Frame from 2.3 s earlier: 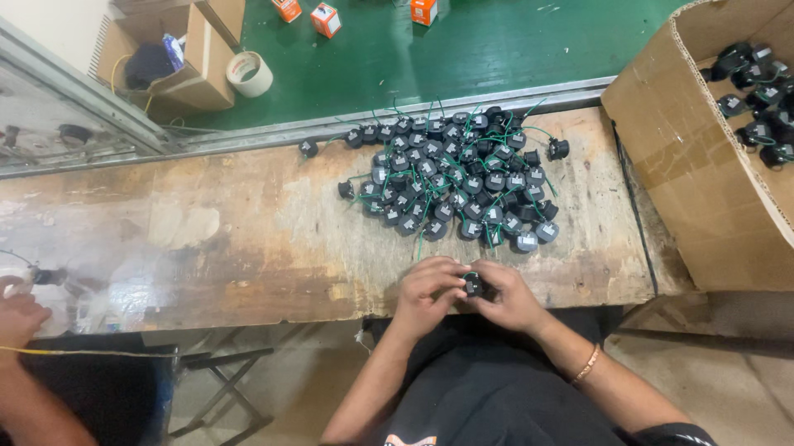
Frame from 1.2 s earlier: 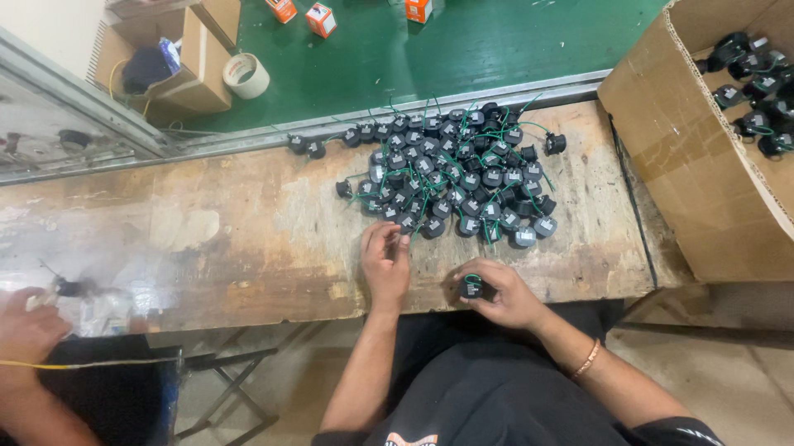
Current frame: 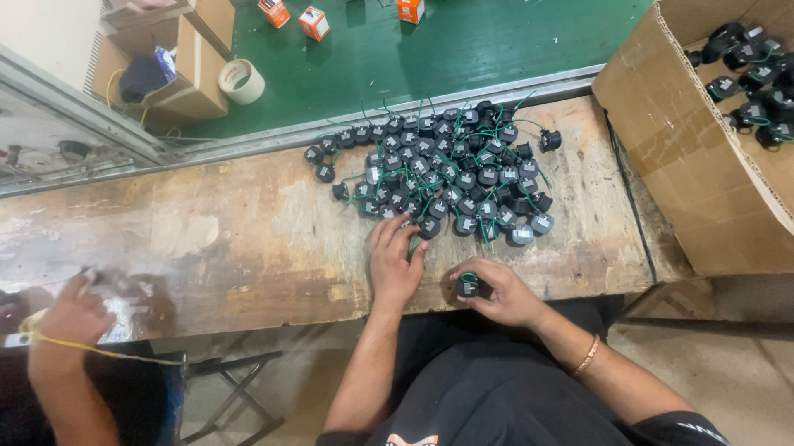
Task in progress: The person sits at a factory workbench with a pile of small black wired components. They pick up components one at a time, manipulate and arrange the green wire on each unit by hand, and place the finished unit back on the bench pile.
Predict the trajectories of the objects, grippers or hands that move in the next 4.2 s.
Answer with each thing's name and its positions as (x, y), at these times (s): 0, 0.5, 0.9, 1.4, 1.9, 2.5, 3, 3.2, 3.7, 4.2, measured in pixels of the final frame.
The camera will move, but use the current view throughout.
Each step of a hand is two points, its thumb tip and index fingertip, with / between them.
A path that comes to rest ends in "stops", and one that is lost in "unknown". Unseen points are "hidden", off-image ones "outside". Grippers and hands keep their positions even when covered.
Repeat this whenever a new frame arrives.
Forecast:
black round component with green wire: (468, 285) (469, 287) (475, 280) (487, 266) hidden hidden hidden hidden hidden (481, 277)
black round component with green wire: (407, 223) (411, 239) (404, 251) (394, 254) (430, 271) (482, 294) (474, 295) (476, 299) (494, 297) (500, 288)
black round component with green wire: (429, 228) (429, 228) (429, 228) (429, 228) (429, 228) (429, 228) (429, 228) (429, 228) (428, 231) (426, 261)
left hand: (423, 245)/(416, 231) (416, 242)/(411, 228) (416, 243)/(409, 228) (414, 246)/(390, 222) (492, 275)/(478, 240) (468, 287)/(474, 284) (482, 299)/(459, 283) (485, 295)/(462, 283) (411, 250)/(421, 236) (418, 263)/(417, 260)
right hand: (461, 298)/(456, 276) (461, 300)/(456, 278) (469, 297)/(459, 265) (476, 281)/(467, 275) (476, 301)/(467, 278) (475, 310)/(468, 276) (470, 305)/(464, 286) (468, 307)/(465, 292) (465, 311)/(477, 294) (469, 301)/(466, 266)

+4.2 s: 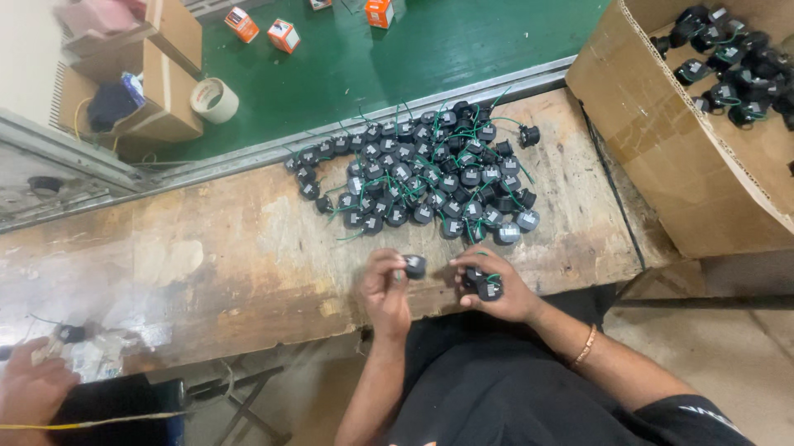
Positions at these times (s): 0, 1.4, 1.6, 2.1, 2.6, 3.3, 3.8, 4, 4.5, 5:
black round component with green wire: (490, 287) (492, 294) (497, 284) (495, 288) (498, 283) (498, 273) (506, 271) (501, 281) (506, 270) (505, 271)
black round component with green wire: (414, 266) (467, 295) (474, 287) (472, 292) (476, 286) (479, 266) (483, 267) (480, 278) (485, 265) (485, 267)
black round component with green wire: (372, 224) (372, 224) (372, 224) (375, 224) (388, 253) (463, 281) (465, 285) (462, 299) (466, 283) (466, 284)
black round component with green wire: (354, 219) (354, 219) (354, 219) (354, 219) (354, 219) (354, 219) (354, 219) (354, 219) (354, 219) (378, 247)
left hand: (407, 269)/(405, 266) (384, 243)/(358, 230) (388, 244)/(356, 223) (399, 246)/(365, 215) (393, 248)/(385, 236) (461, 271)/(460, 266) (463, 298)/(449, 285) (470, 288)/(444, 286) (359, 231)/(333, 217) (393, 242)/(380, 226)
right hand: (461, 303)/(455, 268) (468, 316)/(460, 286) (477, 309)/(460, 284) (475, 315)/(458, 289) (481, 308)/(462, 284) (475, 289)/(466, 259) (480, 287)/(470, 261) (477, 298)/(466, 274) (482, 284)/(472, 259) (483, 286)/(472, 260)

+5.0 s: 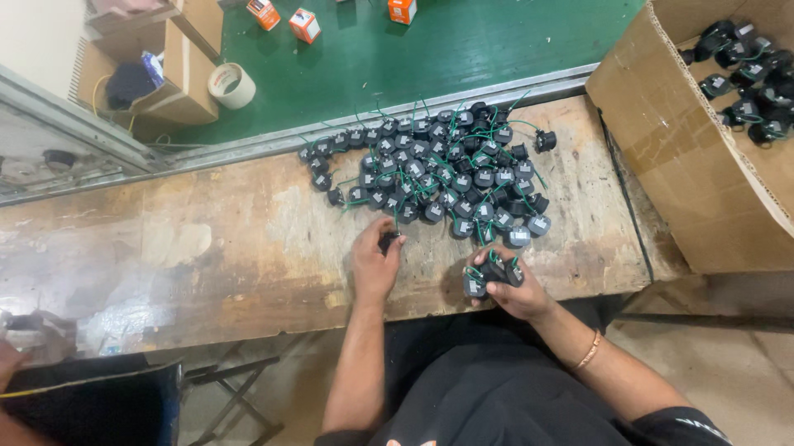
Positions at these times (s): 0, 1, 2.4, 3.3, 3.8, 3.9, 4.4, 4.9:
black round component with green wire: (514, 275) (518, 267) outside hidden hidden hidden hidden hidden
black round component with green wire: (494, 269) (503, 255) (761, 178) hidden hidden hidden hidden hidden
black round component with green wire: (474, 285) (484, 256) (723, 164) hidden hidden hidden hidden hidden
black round component with green wire: (388, 242) (485, 280) (699, 191) hidden hidden hidden hidden hidden
black round component with green wire: (408, 213) (408, 213) (408, 213) (408, 213) (408, 213) (408, 213) (402, 248) (475, 272)
left hand: (402, 239)/(389, 222) (460, 284)/(463, 277) (423, 241)/(418, 241) (413, 234)/(399, 219) (423, 223)/(398, 192) (419, 223)/(402, 198) (402, 237)/(405, 229) (459, 268)/(457, 262)
right hand: (490, 288)/(480, 262) (494, 285)/(492, 240) (715, 205)/(760, 168) (623, 236)/(612, 210) (549, 341)/(512, 280) (548, 349)/(514, 286) (524, 336)/(509, 277) (458, 284)/(456, 249)

